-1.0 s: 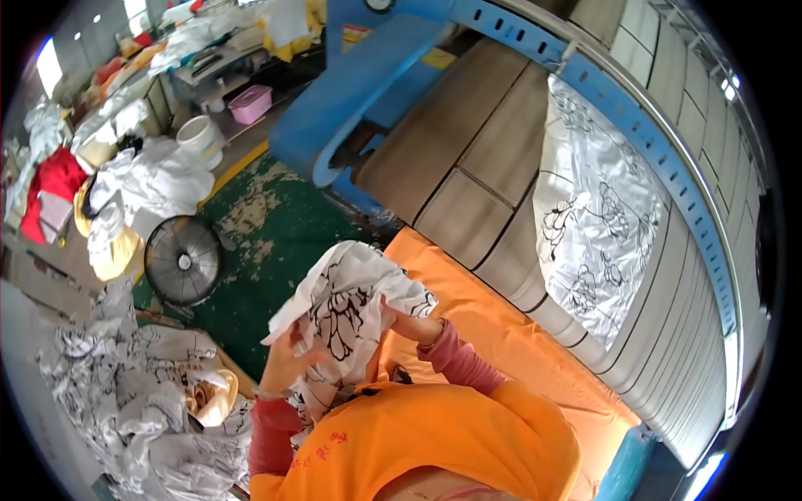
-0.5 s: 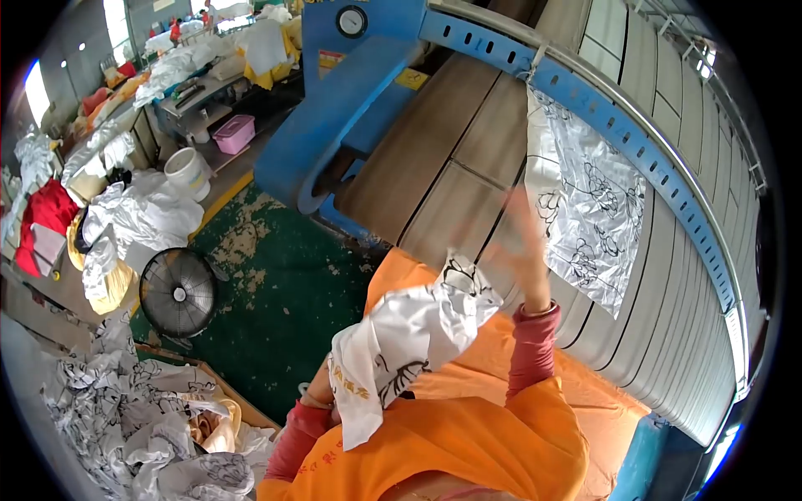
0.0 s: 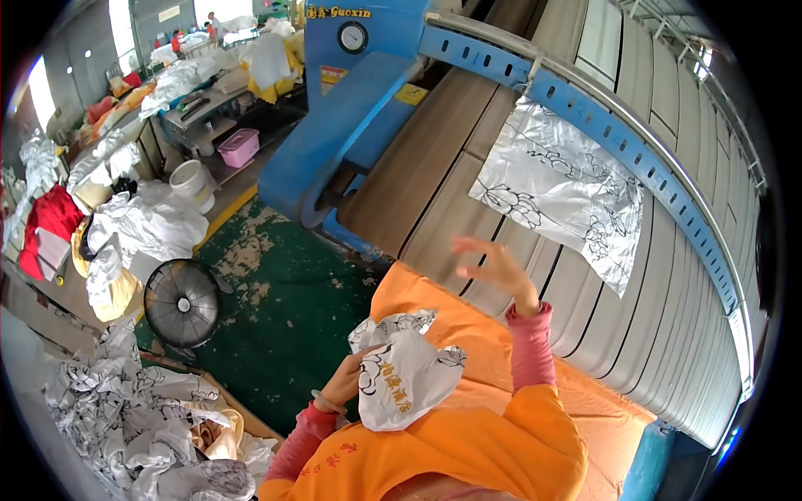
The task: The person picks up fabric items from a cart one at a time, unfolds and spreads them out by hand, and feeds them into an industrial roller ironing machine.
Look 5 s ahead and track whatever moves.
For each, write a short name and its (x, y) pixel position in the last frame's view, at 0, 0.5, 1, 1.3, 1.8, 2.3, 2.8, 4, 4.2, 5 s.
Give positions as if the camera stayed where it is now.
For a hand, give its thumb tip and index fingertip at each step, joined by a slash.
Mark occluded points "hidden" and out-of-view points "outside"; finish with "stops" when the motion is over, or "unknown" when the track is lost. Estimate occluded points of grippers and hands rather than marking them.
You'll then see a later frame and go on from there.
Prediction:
white floral-print pillowcase: (403, 372) (387, 345) (469, 334) (511, 347) (496, 383) (427, 374) (447, 342) (508, 275) (539, 211) (549, 205)
left hand: (380, 364)/(389, 350) (370, 323)/(376, 308) (414, 382)/(416, 362) (422, 360)/(413, 323) (395, 353)/(404, 350) (412, 368)/(435, 359) (400, 335)/(403, 318) (442, 225)/(446, 214) (482, 137)/(478, 141) (434, 186)/(429, 206)
right hand: (460, 279)/(454, 241) (422, 309)/(415, 305) (496, 273)/(481, 275) (579, 284)/(567, 282) (615, 323)/(609, 323) (457, 357)/(457, 344) (497, 339)/(504, 327) (623, 332)/(614, 336) (633, 236)/(632, 247) (638, 318)/(624, 329)

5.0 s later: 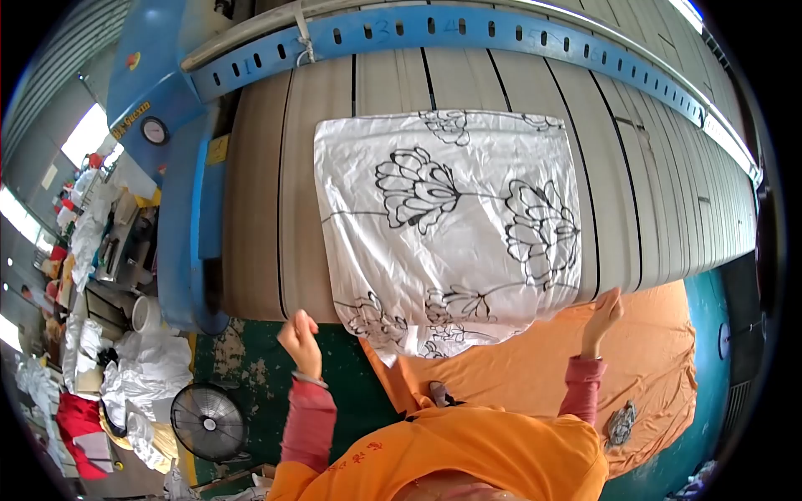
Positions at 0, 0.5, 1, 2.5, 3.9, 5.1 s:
white floral-print pillowcase: (449, 225) (451, 252) (449, 254) (433, 323) stops
white floral-print pillowcase: hidden hidden hidden outside (319, 454) (349, 448)
left hand: (303, 308)/(313, 324) (326, 339)/(334, 348) (345, 353)/(349, 352) outside (252, 483)/(247, 473) (339, 448)/(346, 443)
right hand: (613, 288)/(599, 303) (577, 314)/(568, 327) (573, 330)/(565, 342) (407, 362)/(395, 354) (390, 425)/(382, 425) (384, 403)/(384, 387)

